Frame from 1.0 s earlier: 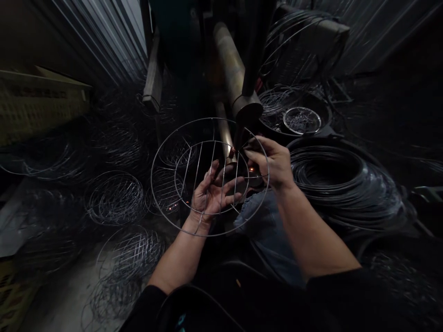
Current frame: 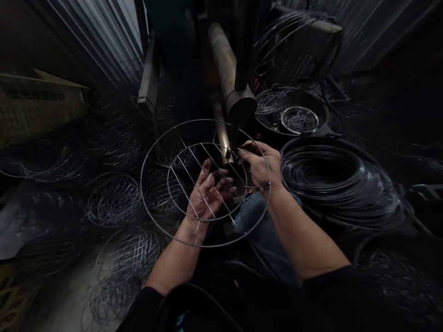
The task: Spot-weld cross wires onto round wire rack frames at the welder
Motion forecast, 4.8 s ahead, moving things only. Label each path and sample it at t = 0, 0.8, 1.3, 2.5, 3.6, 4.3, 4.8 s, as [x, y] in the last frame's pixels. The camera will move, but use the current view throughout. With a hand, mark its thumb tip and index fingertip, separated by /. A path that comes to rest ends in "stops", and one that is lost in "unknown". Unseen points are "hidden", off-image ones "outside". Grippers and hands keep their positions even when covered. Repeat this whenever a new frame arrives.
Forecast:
round wire rack with cross wires: [206, 182] [202, 177] [199, 173] [202, 182] [199, 171] [200, 171] [201, 175]
left hand: [215, 176]/[211, 160] [211, 169]/[206, 155] [208, 165]/[215, 154] [217, 175]/[214, 165] [211, 162]/[206, 154] [212, 164]/[208, 153] [213, 167]/[207, 156]
right hand: [238, 147]/[243, 149] [236, 140]/[236, 146] [251, 180]/[253, 171] [246, 159]/[248, 162] [239, 145]/[239, 150] [248, 184]/[251, 171] [252, 180]/[252, 177]

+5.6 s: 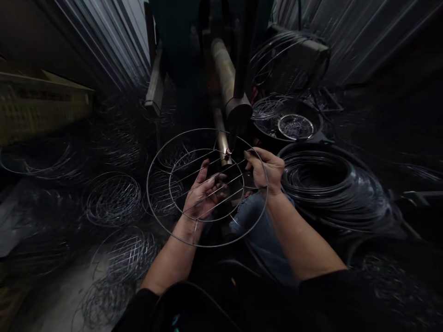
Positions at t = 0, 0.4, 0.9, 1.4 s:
round wire rack with cross wires: [207, 185] [207, 187] [209, 188] [218, 209]
left hand: [216, 179]/[209, 160] [216, 182]/[209, 161] [215, 188]/[210, 167] [182, 207]/[184, 203]
right hand: [245, 151]/[247, 151] [245, 155]/[246, 156] [246, 167]/[247, 169] [246, 191]/[245, 189]

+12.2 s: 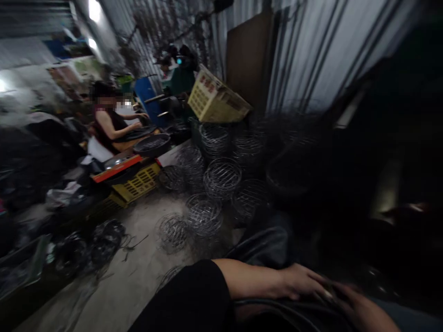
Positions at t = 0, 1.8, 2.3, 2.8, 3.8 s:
round wire rack with cross wires: hidden [254, 138] [253, 130] [264, 110] outside
left hand: [342, 306]/[344, 295] [251, 140]/[246, 141] [248, 140]/[245, 138] [248, 129]/[247, 129] outside

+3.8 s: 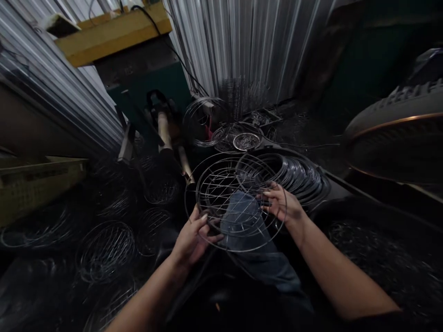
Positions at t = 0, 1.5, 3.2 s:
round wire rack with cross wires: [235, 200] [253, 166] [244, 182]
left hand: [209, 216]/[203, 201] [231, 184]/[226, 174] unknown
right hand: [265, 194]/[268, 185] [279, 153]/[278, 152] [276, 186]/[275, 184]

